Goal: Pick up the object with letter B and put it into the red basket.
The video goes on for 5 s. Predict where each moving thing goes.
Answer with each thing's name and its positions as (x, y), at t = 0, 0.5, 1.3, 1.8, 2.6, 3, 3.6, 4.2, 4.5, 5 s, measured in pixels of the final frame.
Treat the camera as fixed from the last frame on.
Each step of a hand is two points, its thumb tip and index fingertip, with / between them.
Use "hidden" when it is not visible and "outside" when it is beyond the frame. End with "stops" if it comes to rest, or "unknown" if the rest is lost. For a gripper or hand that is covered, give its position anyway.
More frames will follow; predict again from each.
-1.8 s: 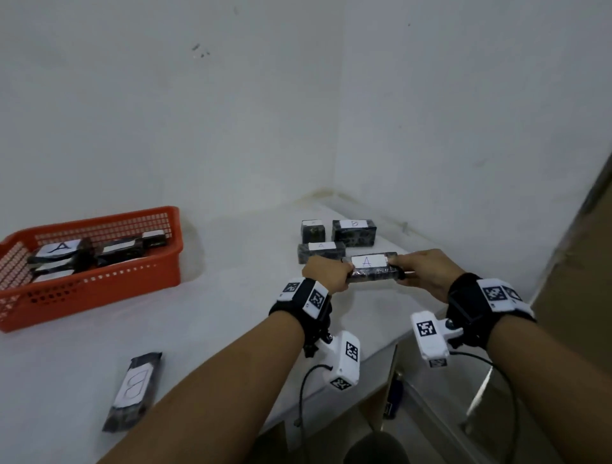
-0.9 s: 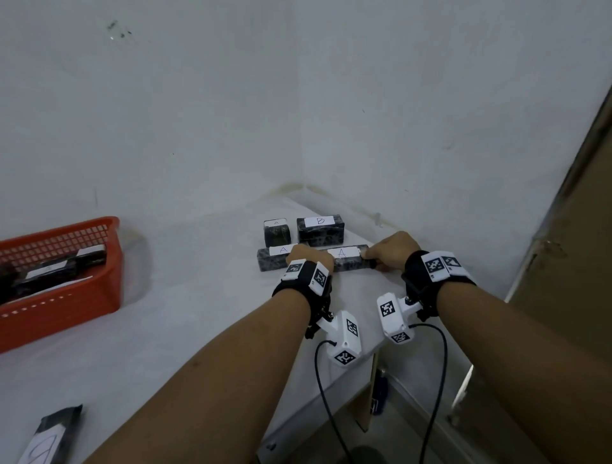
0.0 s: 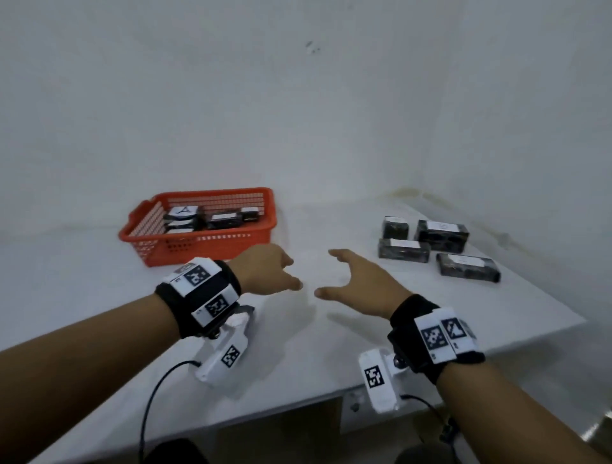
flat black wrapped packet with label B: (235, 323) (241, 321) (242, 315) (259, 282) (269, 273) (270, 273) (267, 280) (271, 282) (272, 280) (269, 276)
left hand: (302, 281)/(290, 257) (240, 349)/(221, 339) (217, 336)/(234, 318) (236, 292)/(240, 275) (251, 281)/(255, 267) (252, 282)/(256, 262) (242, 281)/(251, 273) (244, 276)/(253, 274) (246, 281)/(252, 274) (248, 285)/(251, 269)
right hand: (313, 292)/(328, 248) (244, 356)/(243, 294) (248, 322)/(246, 300) (256, 289)/(255, 283) (275, 277)/(273, 270) (275, 277)/(274, 266) (266, 277)/(267, 277) (272, 286)/(273, 276) (277, 278)/(275, 274) (279, 277)/(275, 275)

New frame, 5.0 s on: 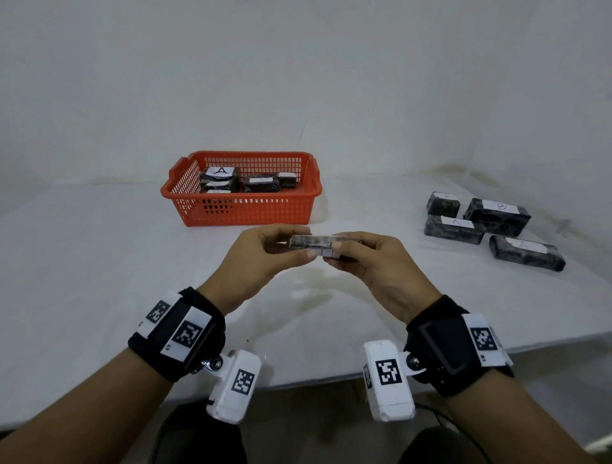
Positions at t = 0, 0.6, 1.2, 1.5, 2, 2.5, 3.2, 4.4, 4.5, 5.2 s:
flat black wrapped packet with label B: (321, 245) (317, 251) (310, 256) (311, 259) (313, 261) (313, 262) (311, 251) (324, 256) (322, 256) (318, 260)
left hand: (308, 252)/(309, 235) (296, 248)/(300, 240) (293, 262)/(296, 240) (295, 269)/(300, 240) (297, 257)/(304, 250) (294, 253)/(300, 251) (298, 266)/(297, 252) (317, 261)/(326, 256) (315, 259)/(321, 249) (315, 270)/(315, 247)
right hand: (337, 247)/(332, 244) (337, 251)/(330, 245) (321, 262)/(324, 245) (325, 256)/(323, 253) (317, 260)/(317, 257) (328, 261)/(319, 257) (336, 248)/(323, 243) (335, 259)/(332, 239) (335, 261)/(330, 239) (327, 276)/(327, 239)

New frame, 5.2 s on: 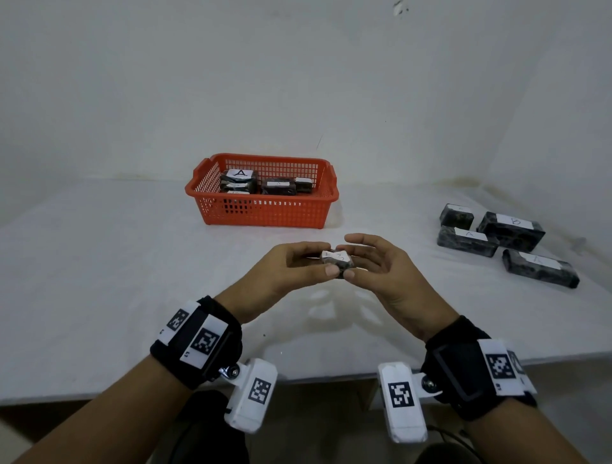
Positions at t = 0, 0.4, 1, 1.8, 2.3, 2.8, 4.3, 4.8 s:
flat black wrapped packet with label B: (337, 261) (333, 267) (326, 278) (338, 268) (335, 264) (332, 264) (279, 167) (302, 170)
left hand: (335, 270)/(333, 249) (330, 288)/(326, 246) (317, 261)/(324, 247) (336, 262)/(334, 254) (332, 267)/(333, 251) (330, 265)/(331, 250) (275, 165)/(273, 164) unknown
right hand: (346, 276)/(346, 241) (342, 283)/(343, 249) (338, 263)/(335, 261) (338, 271)/(328, 261) (343, 272)/(338, 253) (339, 272)/(335, 254) (285, 169)/(286, 173) (307, 165)/(310, 166)

